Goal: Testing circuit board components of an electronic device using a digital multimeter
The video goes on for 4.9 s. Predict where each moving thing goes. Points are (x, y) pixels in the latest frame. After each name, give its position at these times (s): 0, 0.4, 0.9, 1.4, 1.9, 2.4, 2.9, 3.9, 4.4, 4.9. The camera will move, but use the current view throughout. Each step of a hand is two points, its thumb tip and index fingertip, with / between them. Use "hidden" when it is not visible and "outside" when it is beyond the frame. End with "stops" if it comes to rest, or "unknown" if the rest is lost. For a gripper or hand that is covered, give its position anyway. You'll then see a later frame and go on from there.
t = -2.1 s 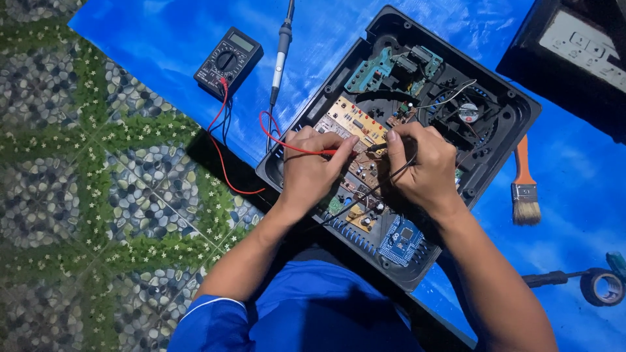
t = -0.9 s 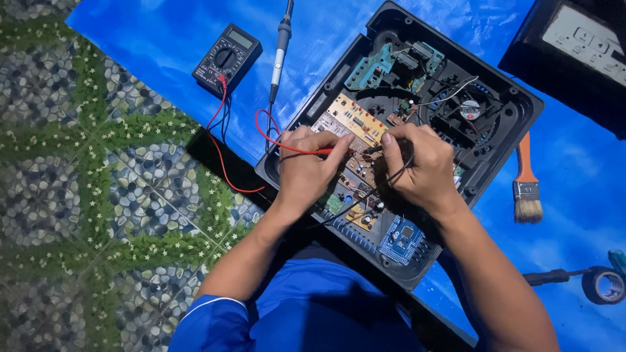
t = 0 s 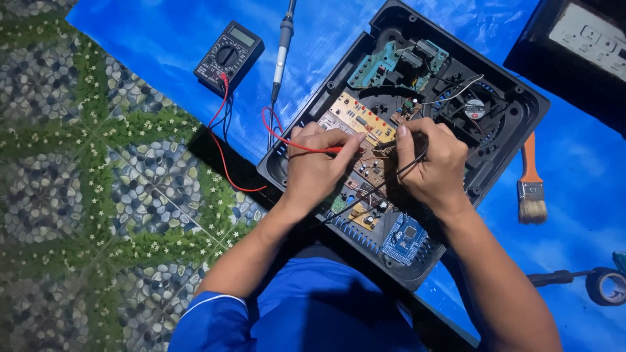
red multimeter probe: (342, 150) (346, 150) (347, 151) (348, 151) (349, 152) (329, 158) (333, 166) (337, 161) (338, 157) (336, 156)
black multimeter probe: (393, 144) (393, 143) (394, 142) (394, 147) (397, 146) (410, 135) (385, 161) stops
left hand: (363, 137)/(353, 147) (365, 138)/(356, 148) (366, 140)/(357, 150) (368, 140)/(359, 153) (369, 140)/(362, 152) (347, 144)/(339, 159) (349, 155)/(341, 165) (355, 147)/(345, 161) (357, 139)/(348, 156) (355, 132)/(344, 158)
right hand: (403, 125)/(399, 135) (404, 125)/(398, 135) (403, 125)/(398, 136) (403, 126)/(398, 138) (406, 126)/(402, 137) (417, 133)/(412, 139) (395, 151)/(390, 155) stops

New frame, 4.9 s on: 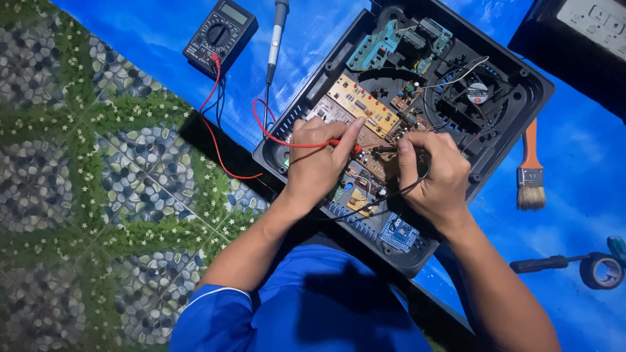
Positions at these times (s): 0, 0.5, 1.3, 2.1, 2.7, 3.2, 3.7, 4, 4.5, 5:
red multimeter probe: (341, 145) (343, 144) (347, 148) (348, 150) (351, 151) (351, 151) (353, 153) (353, 154) (350, 151) (350, 157)
left hand: (363, 120)/(349, 147) (364, 124)/(353, 146) (362, 126)/(356, 146) (368, 128)/(360, 142) (372, 129)/(363, 143) (374, 129)/(362, 148) (376, 133)/(364, 150) (377, 132)/(363, 150) (371, 128)/(362, 145) (371, 134)/(365, 151)

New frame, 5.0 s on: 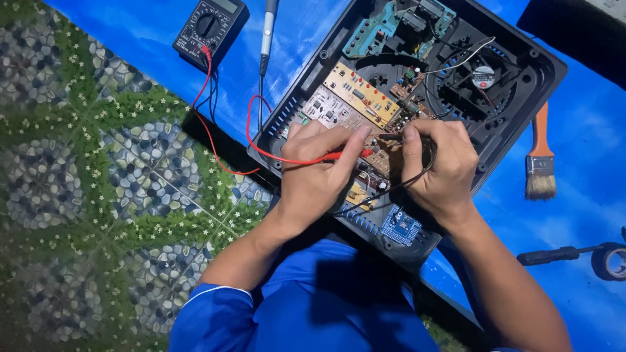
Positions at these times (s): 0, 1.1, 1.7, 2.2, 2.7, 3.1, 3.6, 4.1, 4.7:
red multimeter probe: (345, 154) (346, 131) (348, 130) (345, 127) (347, 128) (343, 128) (334, 150) (355, 157) (355, 154)
left hand: (366, 130)/(361, 146) (363, 111)/(357, 135) (365, 108)/(357, 132) (359, 103)/(352, 123) (362, 103)/(356, 123) (356, 104)/(351, 124) (353, 128)/(347, 145) (378, 140)/(371, 147) (377, 137)/(361, 150)
right hand: (410, 127)/(404, 135) (406, 129)/(403, 135) (406, 129)/(402, 134) (403, 128)/(400, 130) (398, 130)/(397, 130) (402, 131)/(398, 133) (415, 135)/(412, 136) (417, 140)/(413, 143) (414, 140)/(412, 145)

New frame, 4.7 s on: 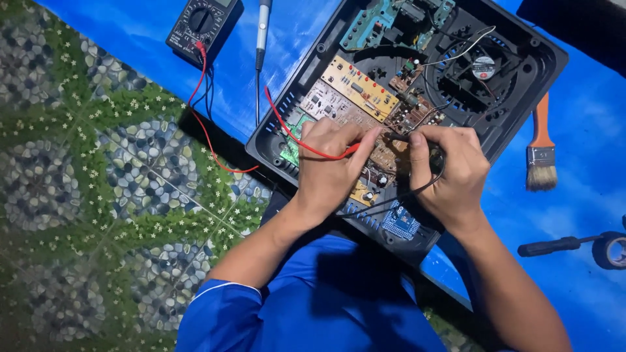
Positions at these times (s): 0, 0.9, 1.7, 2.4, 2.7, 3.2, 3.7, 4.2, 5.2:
black multimeter probe: (407, 139) (409, 138) (407, 144) (405, 145) (405, 146) (405, 145) (412, 145) stops

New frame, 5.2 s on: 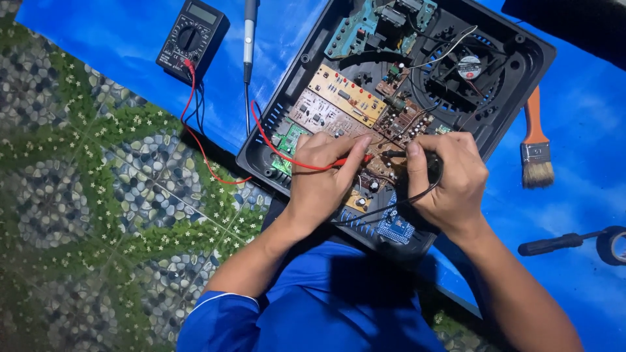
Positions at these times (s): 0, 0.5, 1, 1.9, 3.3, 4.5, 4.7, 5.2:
red multimeter probe: (349, 160) (348, 162) (343, 161) (339, 165) (335, 171) (341, 173) stops
black multimeter probe: (404, 154) (403, 153) (402, 152) (399, 154) (389, 162) (393, 165) stops
left hand: (370, 140)/(361, 154) (370, 141)/(362, 154) (361, 138)/(355, 151) (358, 143)/(350, 158) (355, 150)/(347, 165) (362, 153)/(351, 168) stops
right hand: (415, 141)/(410, 150) (411, 141)/(406, 148) (413, 142)/(408, 148) (407, 146)/(402, 152) (393, 154)/(390, 157) (399, 154)/(396, 162) stops

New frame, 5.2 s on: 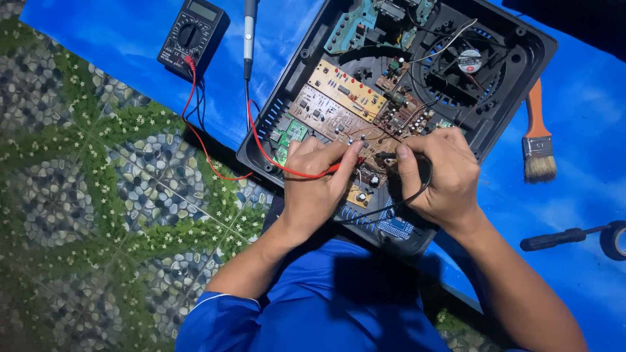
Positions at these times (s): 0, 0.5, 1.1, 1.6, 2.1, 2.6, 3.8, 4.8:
red multimeter probe: (340, 166) (341, 167) (342, 167) (343, 168) (343, 168) (342, 170) (348, 171) (353, 173)
black multimeter probe: (395, 155) (395, 155) (395, 155) (396, 154) (395, 154) (405, 154) (414, 155) (405, 162)
left hand: (362, 145)/(351, 161) (363, 145)/(352, 161) (363, 147)/(354, 160) (365, 147)/(356, 162) (365, 148)/(355, 163) (365, 149)/(354, 165) (371, 154)/(361, 164) (377, 152)/(366, 168)
right hand: (403, 142)/(399, 154) (402, 142)/(398, 151) (400, 142)/(398, 152) (403, 141)/(399, 152) (400, 142)/(397, 152) (415, 140)/(411, 150) (427, 144)/(425, 147) (411, 144)/(409, 154)

